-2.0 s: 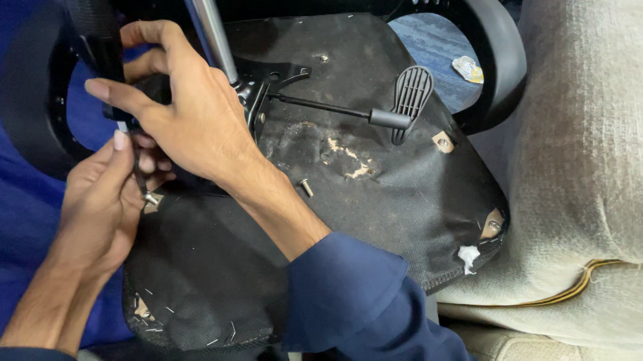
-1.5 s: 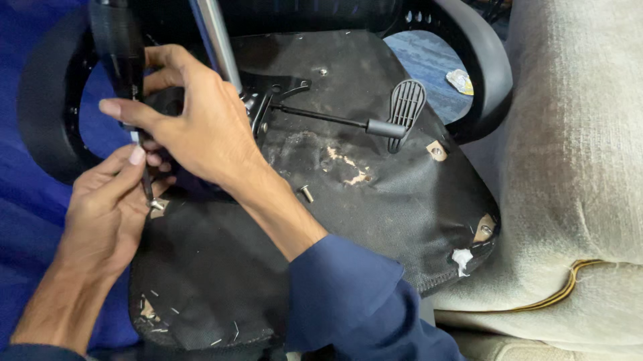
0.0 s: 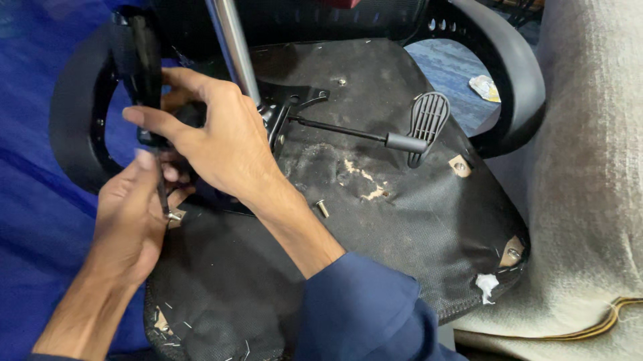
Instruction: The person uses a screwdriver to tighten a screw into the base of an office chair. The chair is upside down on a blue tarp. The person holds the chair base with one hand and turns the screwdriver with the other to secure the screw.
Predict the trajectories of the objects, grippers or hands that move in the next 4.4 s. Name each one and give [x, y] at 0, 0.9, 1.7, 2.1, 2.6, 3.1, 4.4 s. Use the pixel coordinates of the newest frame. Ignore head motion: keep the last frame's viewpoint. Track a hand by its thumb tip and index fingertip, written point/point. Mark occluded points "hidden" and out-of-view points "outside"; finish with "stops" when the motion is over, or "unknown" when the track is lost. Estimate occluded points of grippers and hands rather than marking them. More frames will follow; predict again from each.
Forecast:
black-handled screwdriver: [147, 104] [140, 102] [133, 105] [132, 103] [131, 98] [130, 101] [116, 108]
left hand: [145, 151]/[177, 161] [123, 137]/[166, 171] [131, 143]/[158, 172] [123, 140]/[159, 172] [127, 142]/[165, 169] [121, 140]/[164, 170] [110, 158]/[158, 154]
right hand: [127, 116]/[150, 73] [127, 116]/[149, 54] [117, 137]/[143, 82] [118, 115]/[140, 55] [108, 114]/[130, 57] [117, 111]/[137, 57] [98, 138]/[125, 78]

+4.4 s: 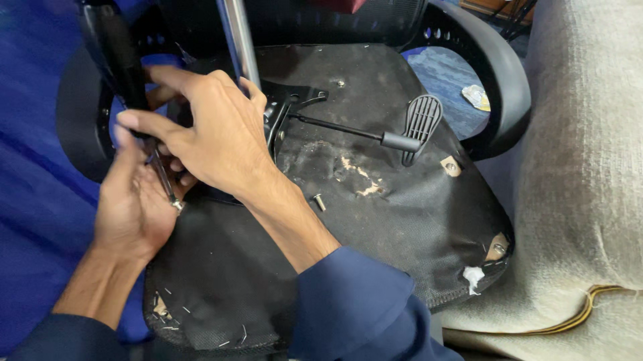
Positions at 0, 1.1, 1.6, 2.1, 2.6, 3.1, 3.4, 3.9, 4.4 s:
black-handled screwdriver: [131, 92] [127, 94] [124, 96] [112, 103] [123, 100] [123, 91] [117, 88] [118, 94] [114, 89]
left hand: [120, 141]/[165, 140] [96, 126]/[163, 157] [119, 130]/[160, 132] [127, 142]/[147, 143] [128, 141]/[146, 130] [146, 138]/[154, 120] [109, 133]/[154, 118] [126, 127]/[152, 124] [119, 129]/[155, 121]
right hand: [115, 118]/[142, 65] [139, 118]/[138, 55] [135, 125]/[143, 64] [109, 152]/[135, 83] [120, 129]/[133, 63] [95, 116]/[132, 37] [106, 105]/[135, 51] [94, 122]/[136, 57] [113, 107]/[132, 45]

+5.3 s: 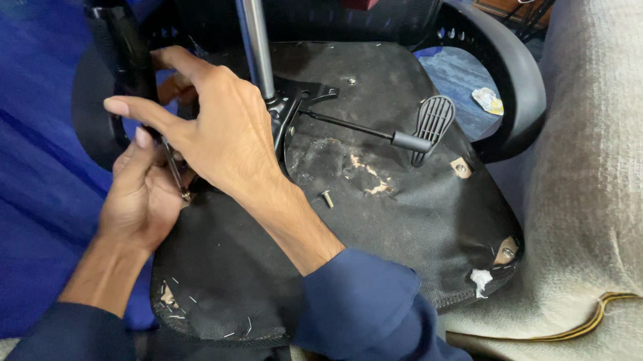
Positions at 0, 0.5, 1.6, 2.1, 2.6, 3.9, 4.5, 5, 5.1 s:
black-handled screwdriver: [137, 86] [132, 83] [158, 91] [162, 86] [180, 65] [277, 118] [270, 129] [311, 131] [320, 132]
chair tilt mechanism with cylinder and lever: [282, 112] [282, 112] [282, 112] [282, 112] [282, 112] [235, 143] [242, 138] [273, 134] [279, 132]
silver screw: [187, 197] [182, 197] [183, 200] [181, 200] [176, 185] [167, 157] [173, 161] [194, 165] [202, 167]
left hand: [138, 123]/[173, 115] [133, 124]/[170, 141] [151, 144]/[180, 133] [153, 135]/[175, 128] [176, 205]/[187, 174] [200, 162]/[197, 151] [204, 161]/[197, 163] [226, 170]/[231, 153] [233, 169]/[239, 151]
right hand: [113, 113]/[156, 60] [102, 115]/[153, 57] [151, 103]/[183, 40] [149, 106]/[174, 39] [166, 78]/[202, 19] [228, 92]/[245, 108] [196, 157]/[267, 100] [250, 145]/[291, 92] [259, 143]/[303, 93]

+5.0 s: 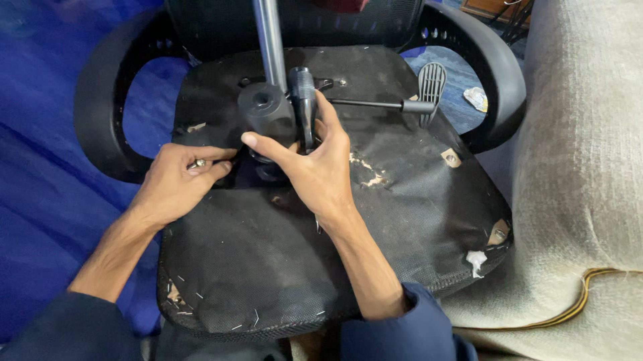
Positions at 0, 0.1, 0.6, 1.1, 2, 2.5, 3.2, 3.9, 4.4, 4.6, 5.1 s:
black-handled screwdriver: [305, 125] [314, 126] [354, 131] [359, 133] [385, 133] [382, 133] [383, 140] [318, 157] [297, 150] [299, 154] [292, 156]
chair tilt mechanism with cylinder and lever: [271, 125] [277, 123] [307, 127] [307, 129] [308, 134] [310, 133] [304, 121] stops
silver screw: [198, 163] [205, 165] [245, 161] [250, 159] [244, 168] [243, 161] hidden hidden hidden hidden hidden
left hand: [227, 168]/[231, 153] [233, 167]/[238, 151] [272, 171]/[277, 154] [285, 165]/[279, 155] [281, 179]/[280, 166] [279, 167]/[276, 151] [263, 154]/[262, 143] [273, 163]/[272, 135] [276, 154]/[274, 137] [272, 159]/[279, 148] [280, 158]/[277, 137]
right hand: [251, 138]/[286, 92] [259, 137]/[297, 92] [317, 112]/[337, 102] [317, 106]/[340, 115] [360, 96]/[368, 126] [366, 100]/[358, 124] [426, 112]/[404, 100] [276, 142]/[310, 127] [257, 147]/[283, 124] [257, 157]/[296, 121] [275, 154]/[292, 127]

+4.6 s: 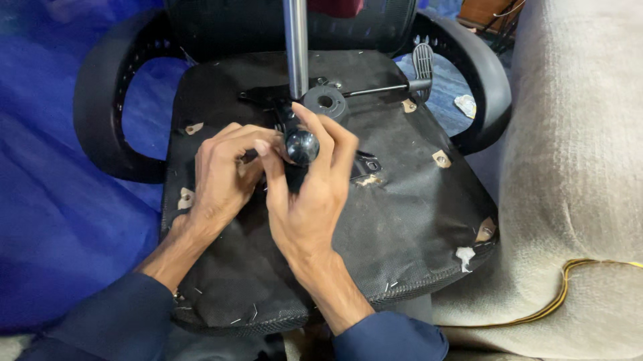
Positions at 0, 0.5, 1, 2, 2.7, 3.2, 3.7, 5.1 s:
black-handled screwdriver: [300, 148] [293, 150] [290, 162] [277, 170] [271, 167] [275, 140] [270, 148] [271, 134]
left hand: [272, 154]/[280, 143] [280, 153]/[279, 133] [272, 161]/[276, 137] [275, 168]/[273, 141] [278, 169]/[267, 145] [273, 162]/[269, 142] stops
right hand: [264, 148]/[302, 115] [279, 147]/[297, 121] [271, 156]/[295, 133] [265, 170]/[281, 140] [271, 173]/[277, 135] [260, 155]/[279, 127] [259, 164]/[274, 123] [274, 153]/[282, 114]

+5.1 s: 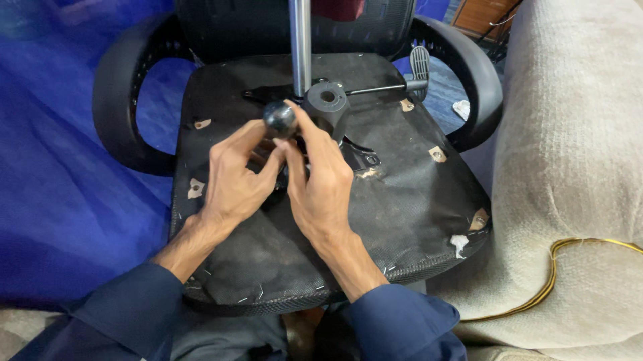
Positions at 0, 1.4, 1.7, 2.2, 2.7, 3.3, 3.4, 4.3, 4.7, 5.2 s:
black-handled screwdriver: [280, 121] [277, 139] [277, 127] [276, 126] [280, 126] [277, 123] [277, 131] [285, 124] [273, 121] [275, 118]
left hand: [283, 146]/[279, 130] [288, 151]/[283, 135] [284, 145]/[277, 130] [285, 144]/[281, 125] [287, 145]/[285, 130] [285, 140]/[277, 130] [292, 147]/[269, 138] [285, 145]/[281, 129] stops

